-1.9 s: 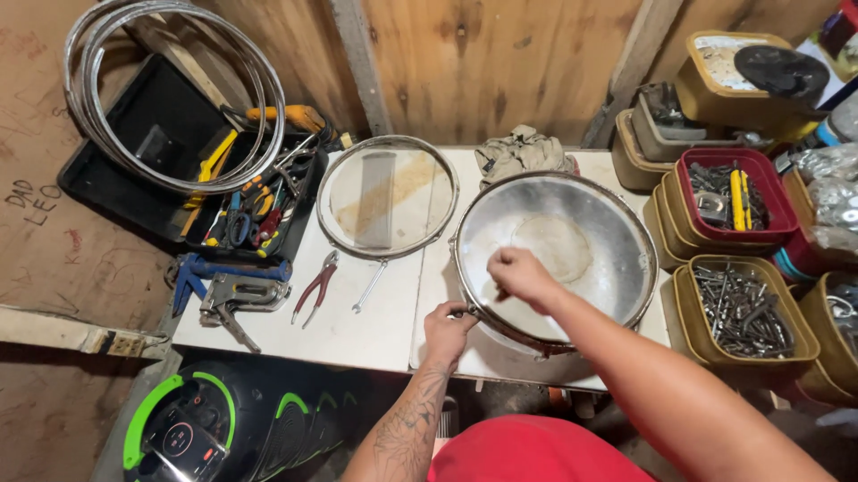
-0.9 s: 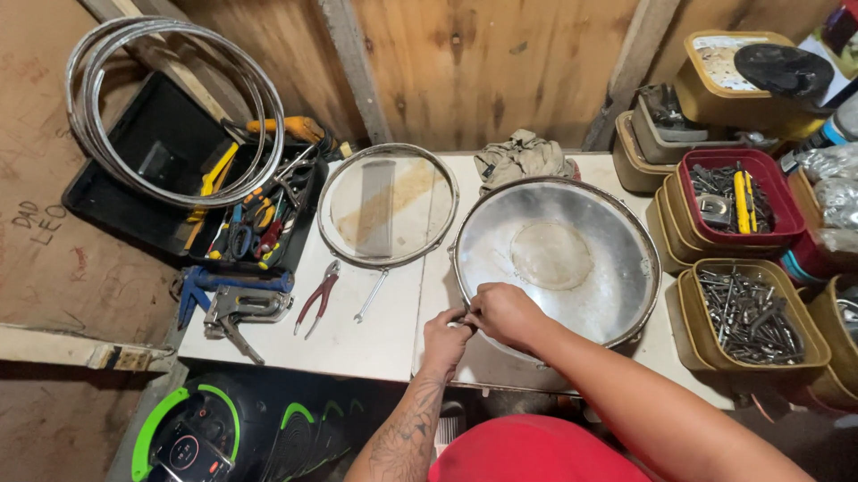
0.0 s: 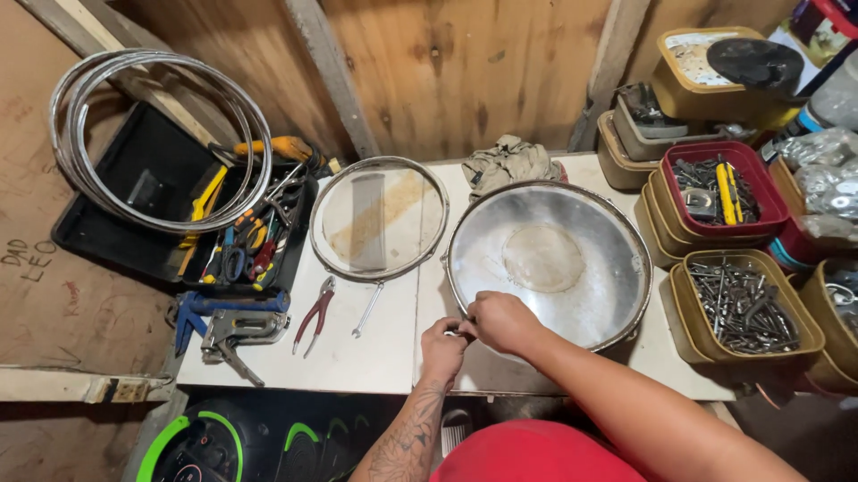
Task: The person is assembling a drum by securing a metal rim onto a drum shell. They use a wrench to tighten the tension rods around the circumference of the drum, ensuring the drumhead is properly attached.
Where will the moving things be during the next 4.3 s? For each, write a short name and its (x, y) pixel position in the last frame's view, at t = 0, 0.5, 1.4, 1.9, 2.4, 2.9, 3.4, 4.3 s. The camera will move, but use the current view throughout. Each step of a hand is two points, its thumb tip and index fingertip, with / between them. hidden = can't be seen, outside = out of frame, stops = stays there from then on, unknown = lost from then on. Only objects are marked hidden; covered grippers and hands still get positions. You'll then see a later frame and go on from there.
right hand: (470, 324)/(476, 325) (463, 329)/(478, 325) (462, 326)/(482, 325) (462, 333)/(476, 327) (458, 329)/(481, 323) (467, 326)/(476, 319) (471, 321)/(470, 320) (488, 312)/(483, 307)

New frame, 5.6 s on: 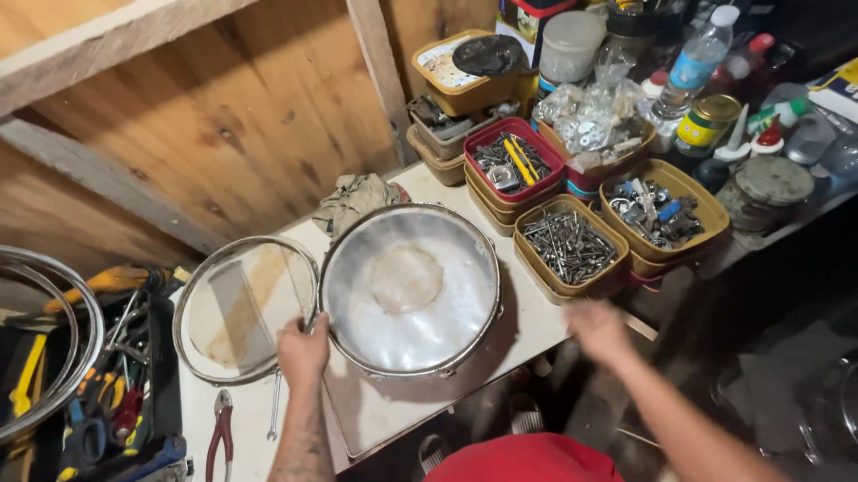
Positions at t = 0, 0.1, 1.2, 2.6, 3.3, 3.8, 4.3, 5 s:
metal snare drum with clear head: (409, 291) (410, 294) (428, 294) (404, 279) stops
left hand: (323, 314)/(301, 319) (334, 328)/(330, 339) (429, 395)/(426, 391) (367, 368)/(376, 366) (377, 366)/(366, 376) (377, 364)/(376, 364) (371, 356)/(360, 361) (372, 355)/(370, 366)
right hand: (569, 316)/(565, 308) (527, 356)/(523, 353) (400, 359)/(404, 341) (421, 368)/(407, 355) (421, 371)/(405, 354) (421, 377)/(403, 334) (426, 378)/(404, 331) (427, 380)/(404, 327)

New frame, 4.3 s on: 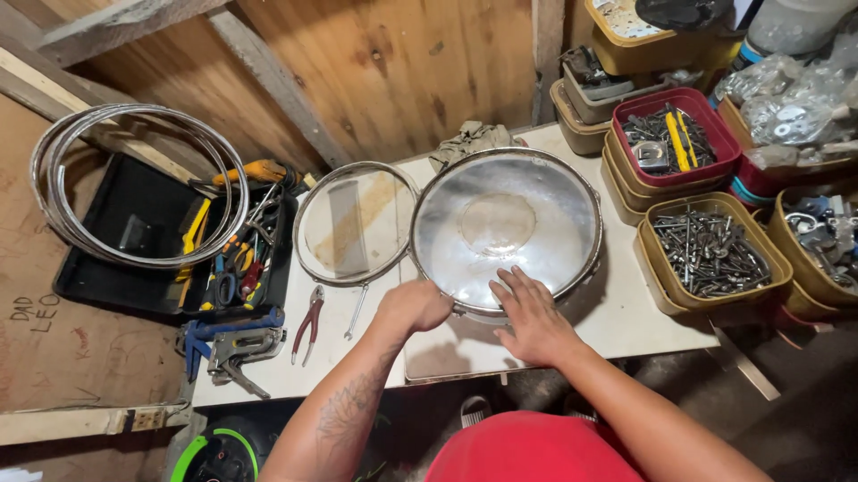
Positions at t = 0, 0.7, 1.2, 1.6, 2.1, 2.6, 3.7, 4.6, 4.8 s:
metal snare drum with clear head: (505, 234) (503, 235) (505, 235) (504, 235) (505, 236) (502, 236) (485, 240) stops
left hand: (455, 296)/(442, 298) (456, 295)/(450, 305) (454, 298)/(450, 312) (453, 285)/(450, 299) (456, 297)/(451, 307) (451, 295)/(434, 300) (457, 314)/(456, 307) stops
right hand: (498, 336)/(491, 284) (499, 338)/(492, 280) (500, 338)/(493, 279) (500, 337)/(493, 279) (500, 337)/(491, 280) (478, 313)/(471, 300) (441, 306)/(450, 297) stops

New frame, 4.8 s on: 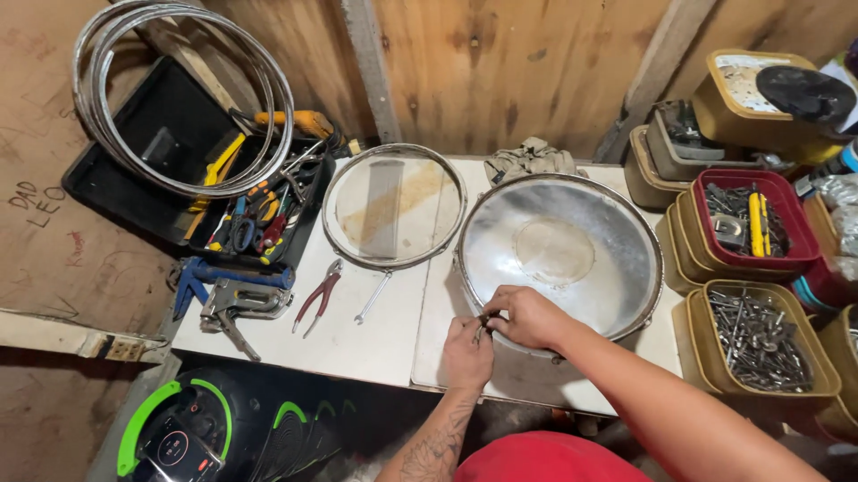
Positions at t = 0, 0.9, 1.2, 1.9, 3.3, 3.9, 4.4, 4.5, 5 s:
metal snare drum with clear head: (559, 264) (558, 260) (560, 261) (563, 257) (575, 264) (573, 263) (610, 277) (614, 282) (615, 284)
small metal drum key: (479, 332) (474, 330) (477, 330) (481, 322) hidden (424, 338) (452, 337) (459, 336) (492, 335)
left hand: (483, 332)/(485, 320) (480, 330)/(483, 319) (486, 327)/(486, 319) (488, 323)/(486, 314) (716, 324)/(730, 292) (438, 336)/(436, 326) (552, 393)/(553, 388) (557, 395)/(565, 389) (510, 341)/(510, 331)
right hand: (487, 323)/(486, 315) (485, 326)/(486, 313) (489, 326)/(485, 311) (485, 320)/(482, 314) (616, 424)/(608, 425) (597, 328)/(611, 328) (555, 358)/(548, 328) (558, 352)/(548, 326) (586, 349)/(589, 337)

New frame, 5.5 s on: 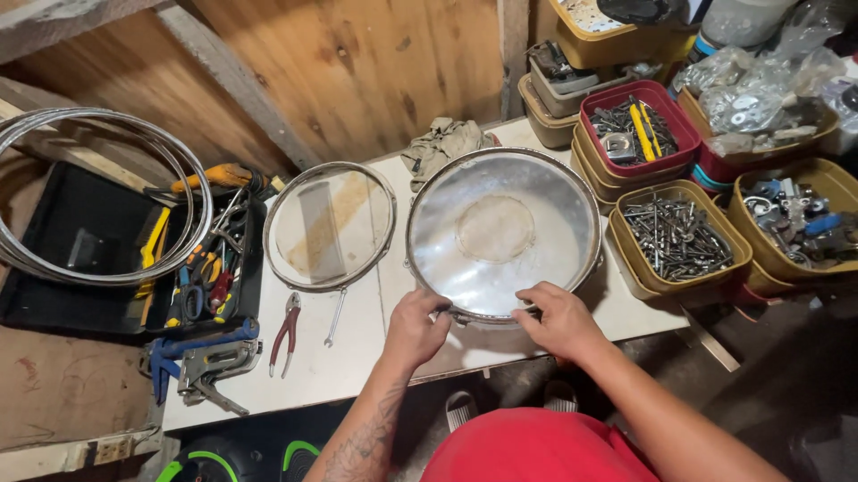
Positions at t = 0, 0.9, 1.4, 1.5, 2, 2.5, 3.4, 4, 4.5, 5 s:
left hand: (446, 313)/(451, 305) (437, 295)/(425, 298) (448, 316)/(451, 310) (441, 310)/(442, 303) (436, 303)/(420, 305) (438, 297)/(436, 315) (442, 298)/(434, 310) (439, 290)/(430, 306) (434, 292)/(420, 306) (428, 294)/(416, 302)
right hand: (517, 312)/(518, 297) (499, 323)/(502, 318) (493, 320)/(497, 315) (491, 320)/(495, 314) stops

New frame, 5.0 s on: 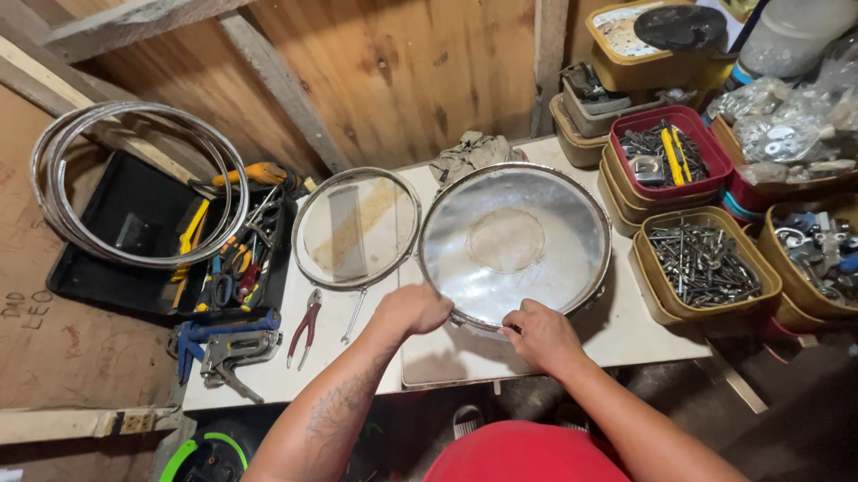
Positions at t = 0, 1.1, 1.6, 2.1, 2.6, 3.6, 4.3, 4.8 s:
small metal drum key: hidden hidden (442, 332) (446, 328) (444, 327) (445, 325) (532, 322) (532, 319)
left hand: (449, 301)/(436, 308) (450, 297)/(440, 307) (453, 331)/(449, 317) (459, 318)/(457, 319) (453, 321)/(452, 313) (454, 321)/(448, 306) (545, 324)/(543, 318) (552, 319)/(543, 311)
right hand: (505, 332)/(507, 327) (488, 324)/(490, 316) (447, 307)/(444, 316) (450, 315)/(449, 320) (452, 290)/(466, 296) (450, 315)/(447, 303) (626, 419)/(621, 420) (532, 315)/(566, 324)

